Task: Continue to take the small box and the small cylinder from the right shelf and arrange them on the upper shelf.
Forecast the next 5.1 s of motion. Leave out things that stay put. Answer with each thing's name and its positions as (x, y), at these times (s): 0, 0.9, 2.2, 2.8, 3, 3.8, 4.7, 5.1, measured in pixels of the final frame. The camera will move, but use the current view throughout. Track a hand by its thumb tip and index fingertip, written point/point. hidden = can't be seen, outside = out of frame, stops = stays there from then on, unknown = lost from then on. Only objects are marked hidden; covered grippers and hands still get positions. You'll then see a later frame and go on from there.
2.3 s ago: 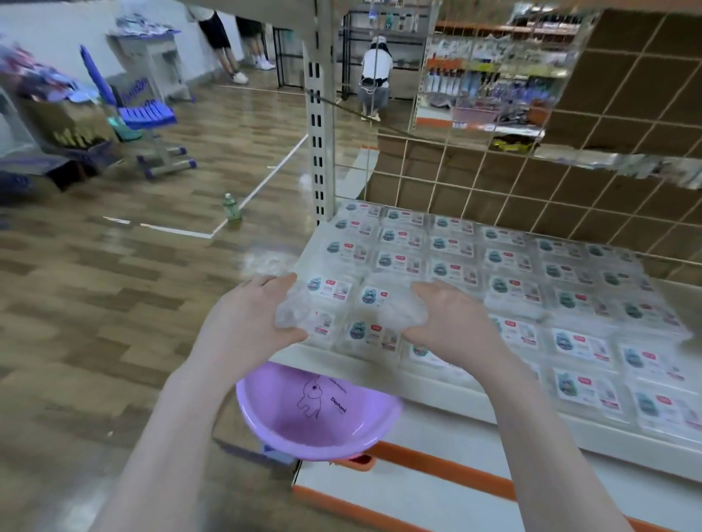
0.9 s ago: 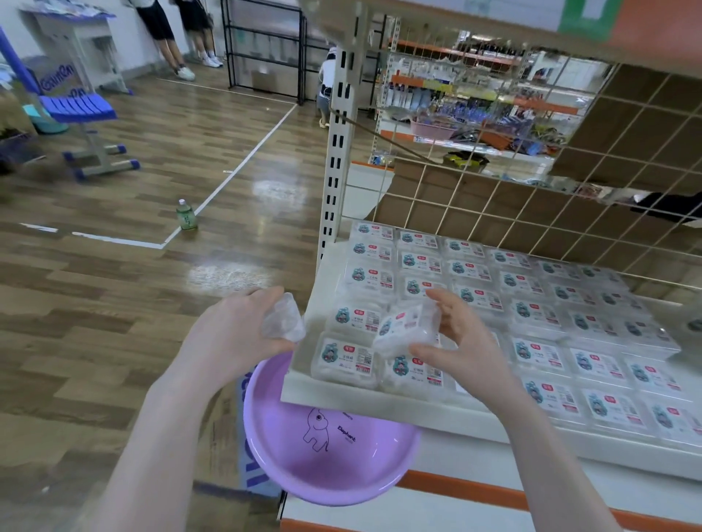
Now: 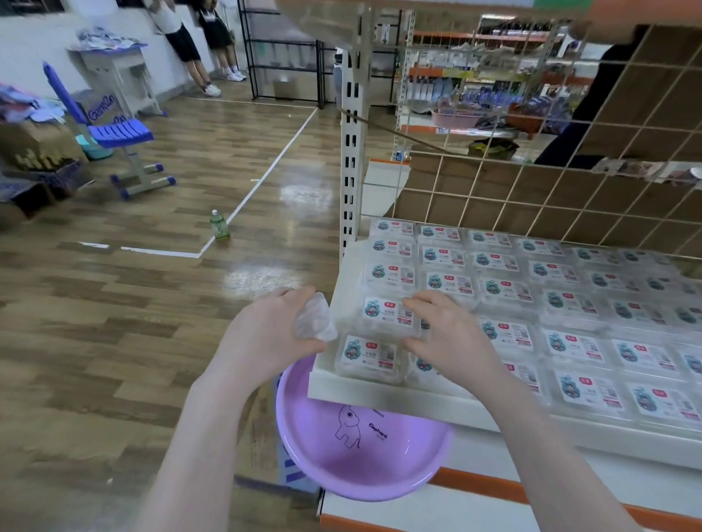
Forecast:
small clear labeled box: (389, 315) (378, 303) stops
small clear labeled box: (315, 318) (373, 350) (571, 359) (540, 350) (554, 355) (540, 363) (523, 339) (476, 325)
left hand: (329, 339)/(314, 280) (388, 361)/(393, 290) (500, 346)/(496, 327) (499, 360)/(479, 304) (500, 374)/(488, 306) (514, 380)/(459, 326) (487, 347)/(473, 300) (464, 329)/(455, 294)
right hand: (402, 335)/(399, 294) (492, 349)/(504, 320) (584, 372)/(580, 351) (584, 371)/(581, 351) (582, 370)/(582, 352) (585, 379)/(586, 355) (585, 387)/(591, 365) (599, 419)/(605, 403)

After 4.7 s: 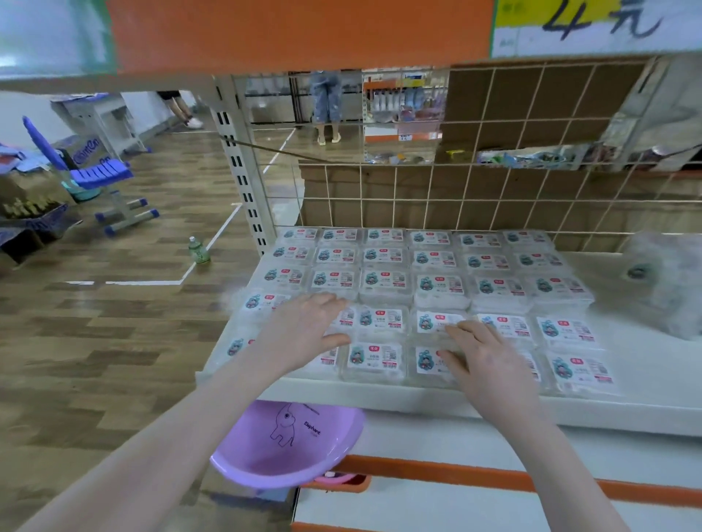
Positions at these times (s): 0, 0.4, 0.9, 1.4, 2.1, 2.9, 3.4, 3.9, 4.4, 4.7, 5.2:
small clear labeled box: (338, 318) (320, 310) stops
left hand: (353, 332)/(348, 291) (337, 318)/(335, 288) (395, 351)/(392, 308) outside outside outside outside outside outside outside outside
right hand: (448, 361)/(452, 340) (449, 387)/(457, 372) (560, 461)/(594, 438) outside outside outside outside outside outside outside outside

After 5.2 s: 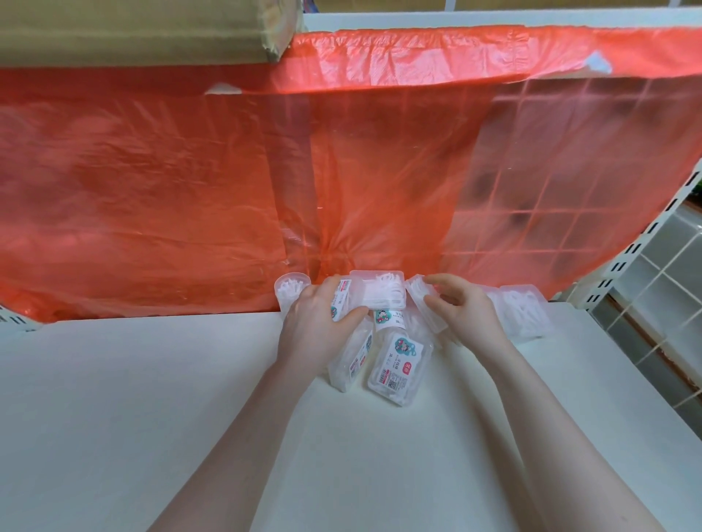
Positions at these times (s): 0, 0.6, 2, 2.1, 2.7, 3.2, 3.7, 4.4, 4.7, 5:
small clear labeled box: (338, 299) (342, 296) outside outside outside outside outside outside outside outside
small clear labeled box: (426, 302) (427, 302) outside outside outside outside outside outside outside outside
left hand: (362, 302)/(337, 268) (351, 312)/(333, 298) outside outside outside outside outside outside outside outside
right hand: (426, 299)/(420, 282) (422, 309)/(433, 297) outside outside outside outside outside outside outside outside

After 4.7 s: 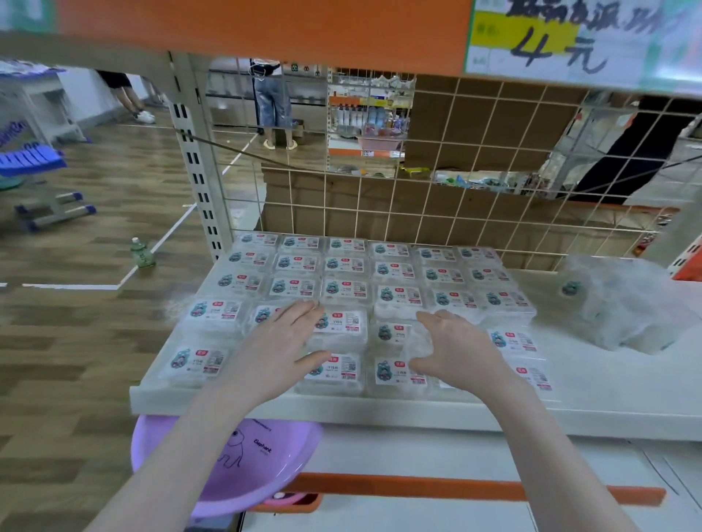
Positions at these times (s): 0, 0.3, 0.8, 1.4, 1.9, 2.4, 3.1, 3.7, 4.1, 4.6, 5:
small clear labeled box: (421, 341) (400, 309) (433, 340) (432, 352) (433, 352) (421, 342) (407, 335) (394, 327) (394, 327) hidden hidden
left hand: (333, 346)/(328, 295) (329, 350)/(321, 297) (331, 351)/(320, 299) (331, 355)/(320, 301) (329, 359)/(320, 303) (331, 356)/(319, 300) (330, 353)/(320, 299) (334, 352)/(327, 301) (450, 371)/(434, 313) outside outside
right hand: (407, 355)/(414, 314) (396, 326)/(398, 275) (440, 367)/(448, 315) (434, 393)/(422, 316) (448, 372)/(390, 327) (399, 347)/(439, 335) (398, 352)/(417, 314) (382, 342)/(403, 313) (542, 402)/(566, 382) outside outside

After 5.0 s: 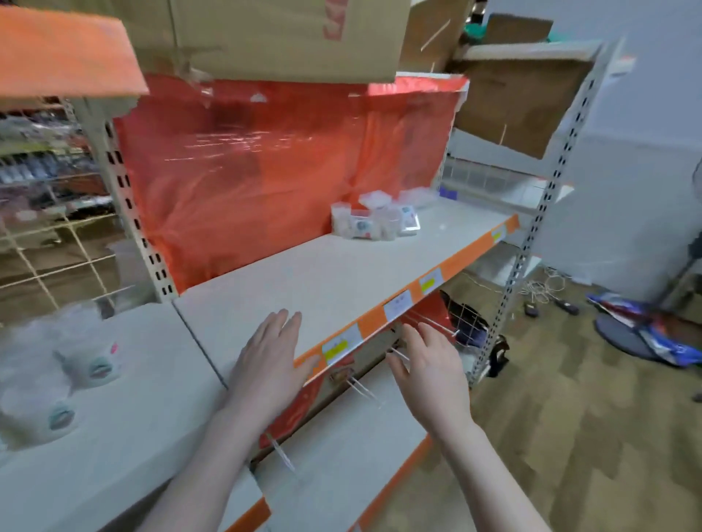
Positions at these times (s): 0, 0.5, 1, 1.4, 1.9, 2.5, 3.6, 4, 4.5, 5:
small clear labeled box: (407, 219) (407, 219) (404, 215) (398, 217) (406, 216) (410, 222) (417, 228) (415, 237) (404, 250) (350, 305)
small clear labeled cylinder: (362, 226) (362, 226) (362, 226) (362, 226) (368, 228) (379, 241) (373, 231) (365, 249) (360, 268) (279, 349)
left hand: (318, 345)/(297, 302) (381, 242)/(363, 219) (387, 231)/(360, 218) (383, 231)/(356, 220) (380, 222)/(358, 212) (392, 239)/(370, 226) (388, 230)/(372, 216) (376, 240)/(362, 231) (372, 251)/(353, 247) (302, 327)/(262, 321)
right hand: (394, 364)/(407, 344) (436, 244)/(445, 235) (405, 218)/(411, 210) (398, 222)/(404, 204) (411, 222)/(409, 208) (417, 227)/(410, 210) (428, 230)/(415, 219) (426, 237)/(407, 224) (416, 249)/(391, 233) (362, 310)/(341, 289)

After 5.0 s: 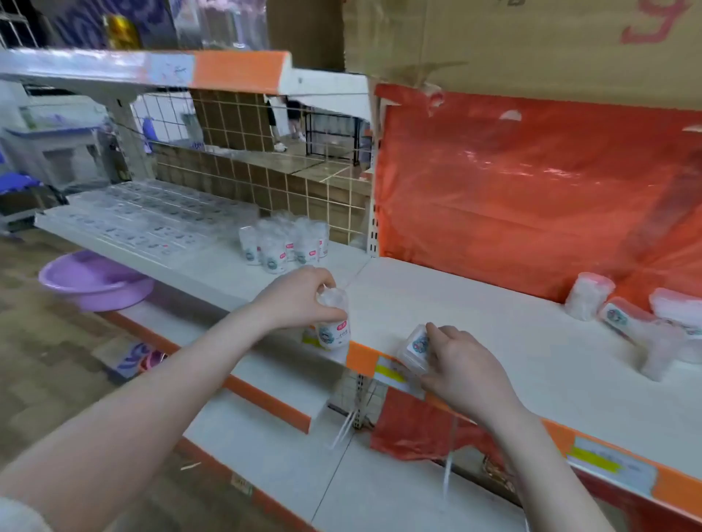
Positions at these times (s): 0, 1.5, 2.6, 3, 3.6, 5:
small clear labeled box: (418, 350) (321, 283) (255, 276) (166, 255) (164, 224) (151, 221)
small clear labeled cylinder: (332, 318) (290, 263) stops
left hand: (345, 314)/(334, 288) (301, 252)/(298, 239) (195, 248)/(196, 232) (97, 239)/(101, 222) (99, 230)/(99, 217) (97, 223)/(108, 214)
right hand: (414, 361)/(423, 329) (317, 297)/(330, 272) (250, 288)/(263, 258) (161, 269)/(177, 238) (157, 235)/(170, 211) (147, 226)/(158, 216)

